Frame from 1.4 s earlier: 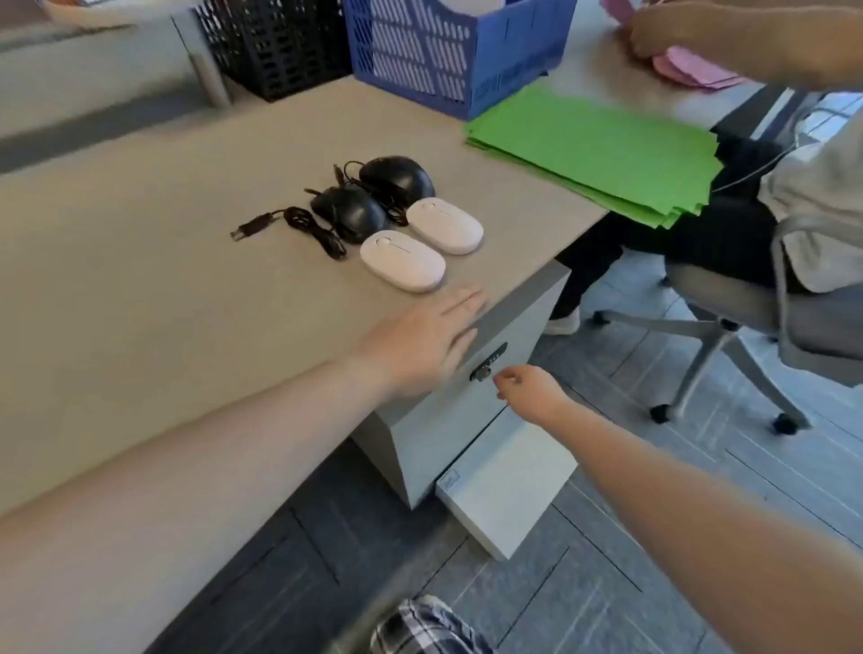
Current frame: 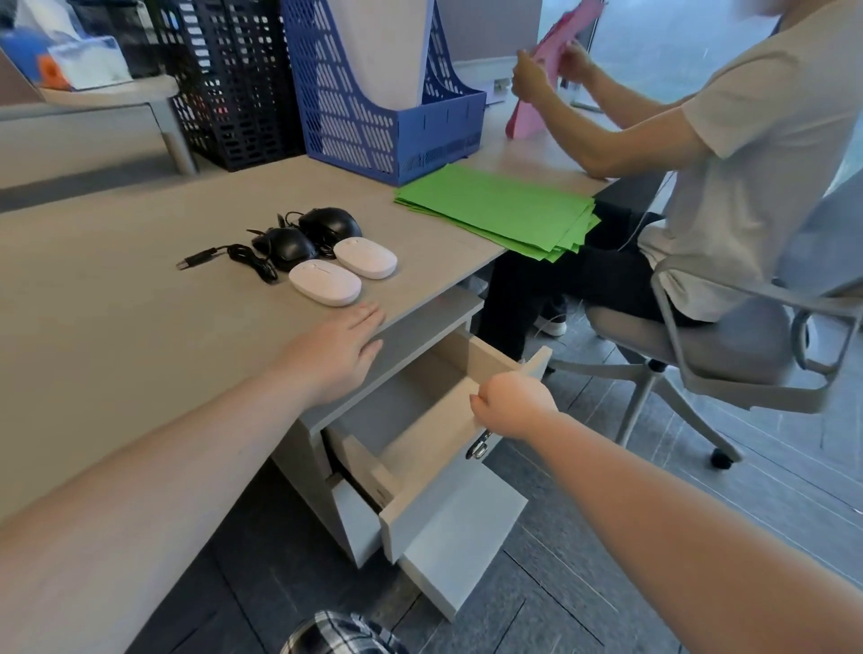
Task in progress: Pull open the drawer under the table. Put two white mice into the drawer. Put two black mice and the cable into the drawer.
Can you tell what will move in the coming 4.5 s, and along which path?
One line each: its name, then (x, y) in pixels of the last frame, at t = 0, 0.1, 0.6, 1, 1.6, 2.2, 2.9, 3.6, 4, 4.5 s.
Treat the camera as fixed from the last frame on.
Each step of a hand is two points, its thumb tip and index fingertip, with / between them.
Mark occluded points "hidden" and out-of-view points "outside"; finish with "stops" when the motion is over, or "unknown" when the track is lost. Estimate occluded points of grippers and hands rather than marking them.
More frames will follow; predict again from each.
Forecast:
wooden drawer with gray front: (434, 438) (445, 447) (469, 473) (476, 463) stops
white wireless mouse: (325, 282) (325, 282) (325, 282) (329, 282) (341, 282) (431, 316) (433, 442) (432, 431) (426, 441) (426, 441)
white wireless mouse: (365, 256) (365, 256) (365, 256) (365, 256) (360, 252) (478, 296) (462, 414) (464, 423) stops
left hand: (376, 337)/(381, 305) (375, 342)/(378, 308) (374, 349)/(377, 322) (361, 311)/(321, 256) (379, 291)/(336, 272) (469, 333)/(417, 280) (465, 464)/(434, 404) (466, 444)/(432, 388) (412, 323)/(407, 324) (317, 273)/(272, 227)
right hand: (476, 388)/(494, 414) (499, 403)/(521, 429) (554, 444)/(577, 467) (459, 316)/(479, 343) (348, 257)/(369, 235) (470, 312)/(481, 277) (456, 423)/(467, 392) (465, 404)/(465, 389) (441, 311)/(435, 313) (334, 257)/(348, 221)

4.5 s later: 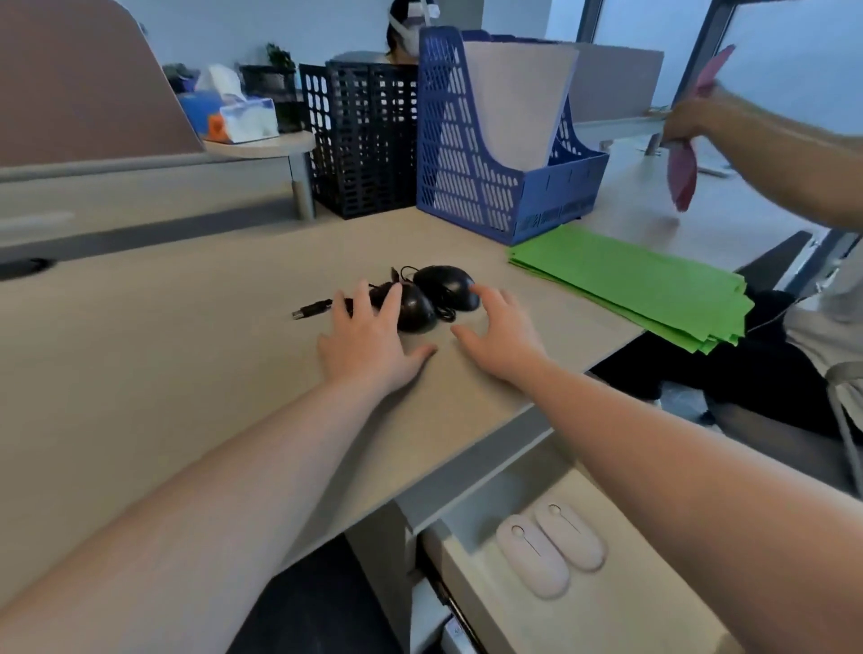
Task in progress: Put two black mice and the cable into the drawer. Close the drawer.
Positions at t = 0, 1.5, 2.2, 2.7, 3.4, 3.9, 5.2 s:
wooden drawer with gray front: (580, 573) (580, 573) (580, 573) (580, 573) (580, 573) (580, 573) (552, 544)
black mouse with bundled USB cable: (402, 306) (468, 347) (578, 617) (582, 630) outside outside outside
black wired mouse: (446, 287) (610, 344) (682, 599) (644, 594) (657, 626) (681, 640) (681, 640)
left hand: (436, 342)/(395, 287) (506, 349)/(519, 343) (621, 633)/(620, 602) (621, 651)/(615, 619) (613, 652)/(606, 633) (619, 598)/(585, 570) (499, 376)/(466, 341)
right hand: (455, 325)/(471, 286) (613, 364)/(614, 306) (679, 612)/(657, 563) (641, 616)/(621, 555) (659, 649)/(610, 588) (738, 572)/(706, 547) (662, 508)/(682, 494)

